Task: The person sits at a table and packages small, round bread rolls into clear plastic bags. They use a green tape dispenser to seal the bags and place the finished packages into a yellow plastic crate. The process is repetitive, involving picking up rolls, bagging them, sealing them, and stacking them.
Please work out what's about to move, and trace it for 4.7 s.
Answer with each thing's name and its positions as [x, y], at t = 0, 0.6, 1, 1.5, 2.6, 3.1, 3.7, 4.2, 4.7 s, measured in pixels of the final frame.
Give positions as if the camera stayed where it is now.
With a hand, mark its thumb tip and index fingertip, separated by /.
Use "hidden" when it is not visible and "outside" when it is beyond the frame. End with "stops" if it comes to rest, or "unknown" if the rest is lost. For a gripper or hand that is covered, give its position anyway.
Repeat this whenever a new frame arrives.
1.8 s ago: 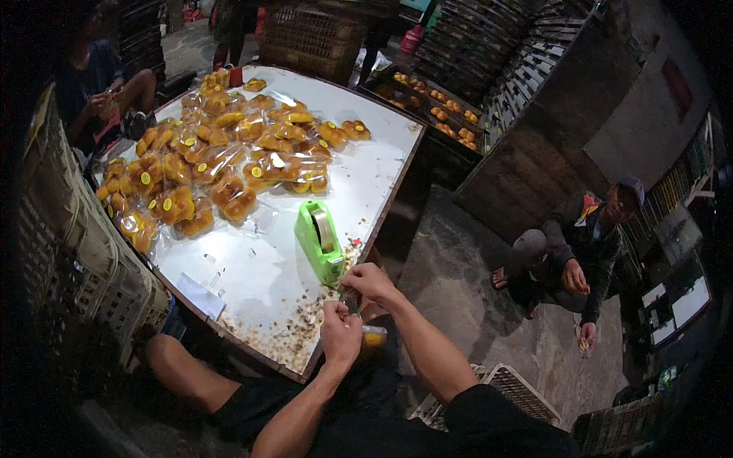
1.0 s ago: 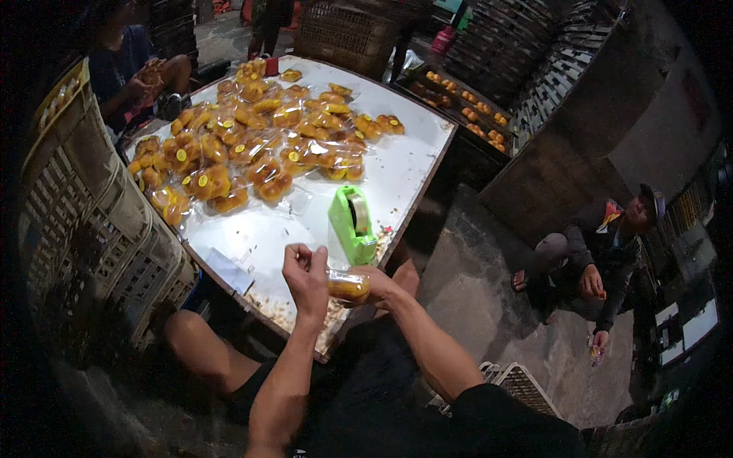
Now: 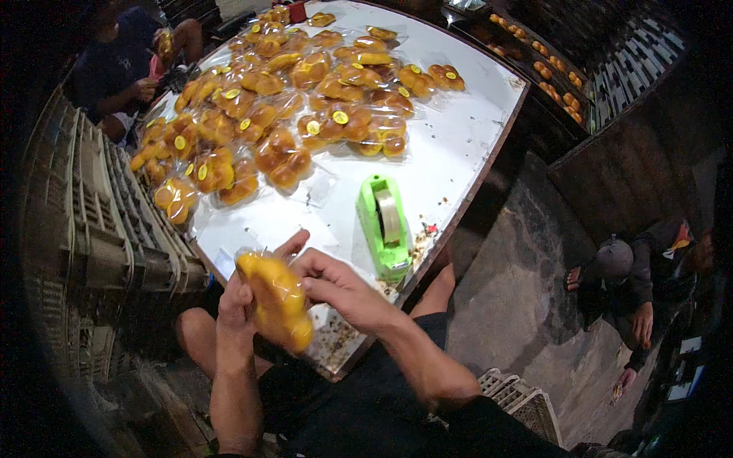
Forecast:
bagged bread rolls: [276, 300] [346, 199] stops
bagged bread rolls: [347, 121] [347, 121] [340, 117] [245, 194] [250, 271] [243, 298] [256, 287] [265, 297] [273, 284]
left hand: [248, 292]/[289, 254] [328, 182]/[336, 192] [269, 195]/[274, 184] [258, 221]/[236, 203] [208, 238]/[224, 245] [236, 278]/[208, 251] [241, 255]/[237, 240] [242, 254]/[217, 225] [241, 257]/[224, 261]
right hand: [300, 283]/[296, 281] [424, 201]/[426, 178] [360, 104]/[368, 106] [242, 263]/[293, 202] [296, 228]/[293, 232] [284, 240]/[284, 244] [280, 260]/[260, 243] [280, 276]/[267, 266] [306, 247]/[315, 233]

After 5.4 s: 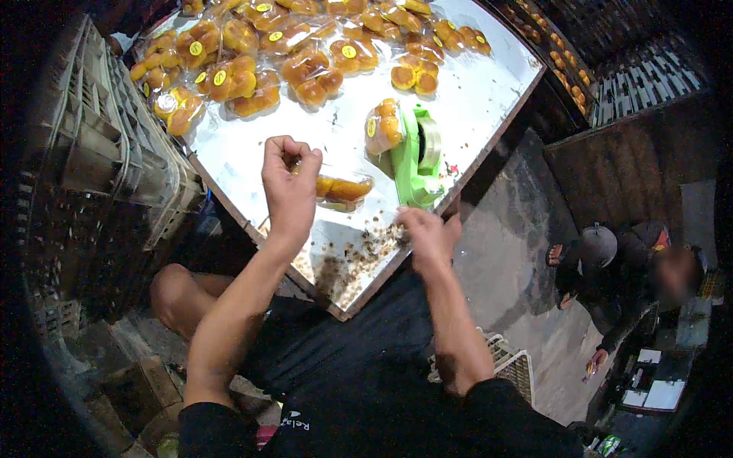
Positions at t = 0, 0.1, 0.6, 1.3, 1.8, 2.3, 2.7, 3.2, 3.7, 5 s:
bagged bread rolls: [338, 188] [335, 185] [327, 157] [358, 120] stops
bagged bread rolls: [415, 76] [415, 76] [415, 76] [423, 46] [321, 170] [266, 220] [280, 205] [282, 204] [278, 210] [330, 192]
left hand: [318, 155]/[301, 156] [313, 156]/[299, 159] [313, 138]/[311, 121] [327, 118]/[324, 117] [297, 141]/[308, 138] [218, 141]/[250, 156] [302, 219]/[212, 153] [297, 162]/[290, 153] [300, 173]/[241, 116] [318, 158]/[309, 156]
right hand: [405, 213]/[399, 222] [373, 205]/[366, 212] [356, 150]/[372, 135] [415, 66]/[432, 46] [354, 133]/[351, 134] [375, 129]/[355, 125] [396, 139]/[377, 135] [318, 191]/[314, 159] [334, 179]/[317, 156] [411, 206]/[408, 217]

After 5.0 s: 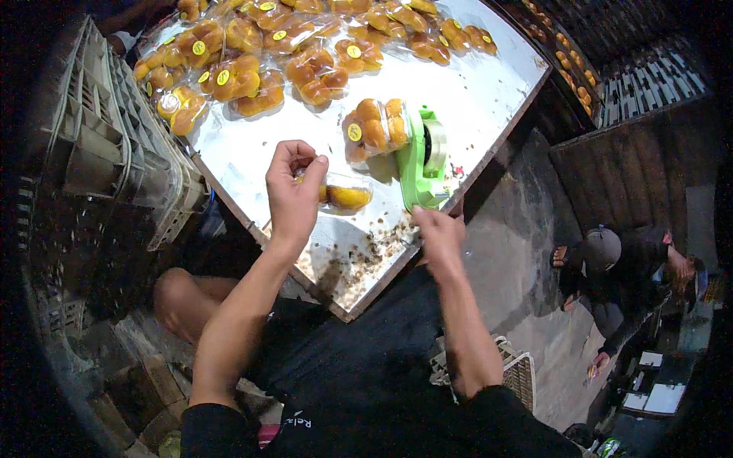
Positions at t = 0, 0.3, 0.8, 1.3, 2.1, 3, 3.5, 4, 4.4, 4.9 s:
bagged bread rolls: [338, 195] [329, 200] [297, 135] [349, 128] stops
bagged bread rolls: [317, 76] [317, 76] [317, 76] [315, 83] [312, 168] [313, 232] [319, 209] [301, 246] [313, 220] [306, 198]
left hand: [326, 160]/[317, 157] [324, 173]/[305, 164] [308, 147]/[296, 123] [366, 164]/[349, 119] [255, 128]/[278, 126] [277, 149]/[291, 171] [297, 157]/[313, 153] [305, 172]/[274, 121] [318, 180]/[289, 137] [289, 168]/[263, 175]
right hand: [419, 208]/[415, 219] [349, 188]/[356, 161] [336, 144]/[335, 136] [316, 76]/[305, 52] [358, 128]/[360, 131] [381, 140]/[372, 138] [317, 200]/[358, 136] [332, 189]/[327, 167] [347, 195]/[336, 176] [429, 167]/[441, 153]

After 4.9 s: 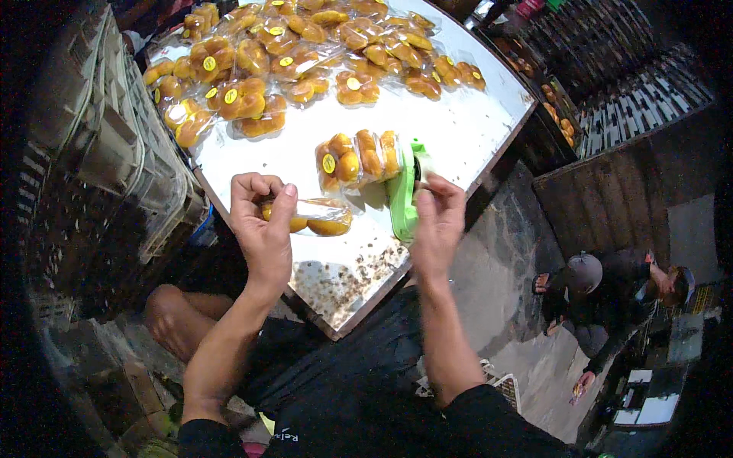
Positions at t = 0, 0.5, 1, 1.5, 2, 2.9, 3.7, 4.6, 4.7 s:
bagged bread rolls: [309, 215] [340, 215] [336, 224] [321, 152] [314, 160] stops
bagged bread rolls: [357, 88] [357, 88] [357, 88] [357, 88] [307, 94] [319, 242] [315, 244] [297, 209] [300, 212]
left hand: [293, 188]/[268, 192] [317, 179]/[300, 184] [334, 197]/[315, 195] [328, 160]/[323, 158] [248, 112]/[249, 113] [267, 173]/[261, 166] [298, 191]/[295, 174] [280, 181]/[268, 191] [277, 183]/[257, 191]
right hand: [417, 195]/[429, 183] [424, 231]/[417, 243] [348, 211]/[347, 191] [368, 103]/[386, 120] [314, 89]/[336, 61] [385, 164]/[376, 166] [327, 222]/[321, 189] [337, 174]/[350, 163] [415, 182]/[425, 173]

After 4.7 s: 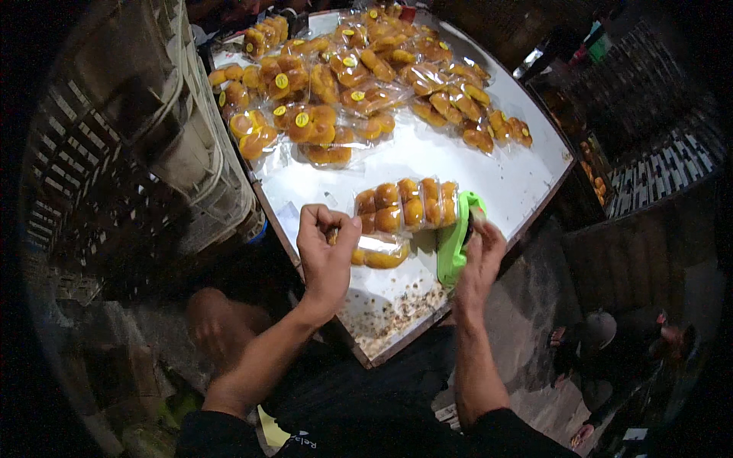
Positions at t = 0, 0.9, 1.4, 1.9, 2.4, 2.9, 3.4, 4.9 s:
bagged bread rolls: [373, 250] [392, 256] [361, 215] [359, 202] stops
bagged bread rolls: [366, 98] [366, 98] [366, 98] [367, 99] [347, 198] [396, 232] [392, 289] [385, 259]
left hand: [356, 220]/[335, 223] [381, 228]/[366, 231] [362, 218]/[356, 191] [348, 181]/[331, 167] [309, 152]/[319, 158] [354, 213]/[354, 210] [365, 196]/[366, 207] [389, 236]/[377, 232]
right hand: [472, 235]/[479, 227] [413, 263]/[412, 263] [385, 210]/[390, 202] [375, 97]/[377, 103] [368, 194]/[389, 156] [434, 222]/[437, 217] [465, 227]/[459, 223] [412, 232]/[415, 231]

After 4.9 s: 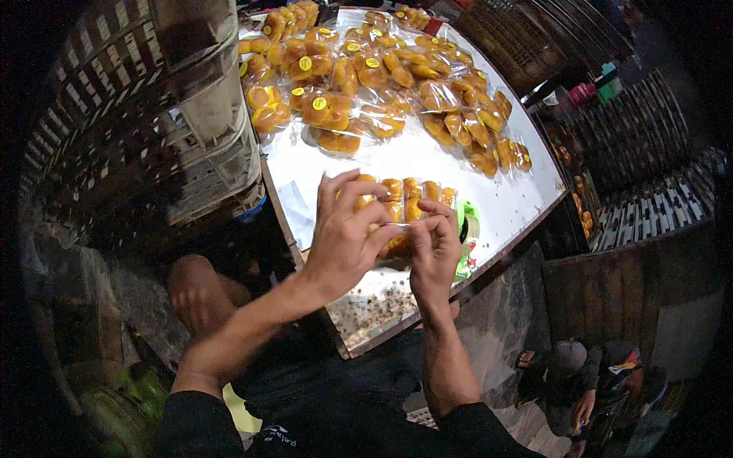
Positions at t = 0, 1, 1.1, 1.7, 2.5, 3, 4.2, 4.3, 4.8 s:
bagged bread rolls: [391, 243] [391, 253] [388, 255] [374, 244] [343, 192] hidden [351, 197] stops
bagged bread rolls: [328, 110] [328, 110] [328, 110] [328, 110] [331, 107] [379, 207] [385, 250] [382, 252] [389, 243]
left hand: [394, 224]/[383, 218] [383, 220]/[370, 220] [377, 220]/[366, 221] [371, 219]/[361, 194] [344, 191]/[315, 158] [359, 159]/[360, 161] [402, 221]/[398, 209] [401, 221]/[402, 211] [388, 239]/[378, 220]
right hand: [414, 224]/[417, 224] [416, 277]/[409, 287] [414, 270]/[405, 276] [383, 241]/[393, 225] [361, 105]/[355, 111] [393, 205]/[423, 172] [401, 239]/[404, 218] [401, 235]/[405, 226] [403, 231]/[406, 230]

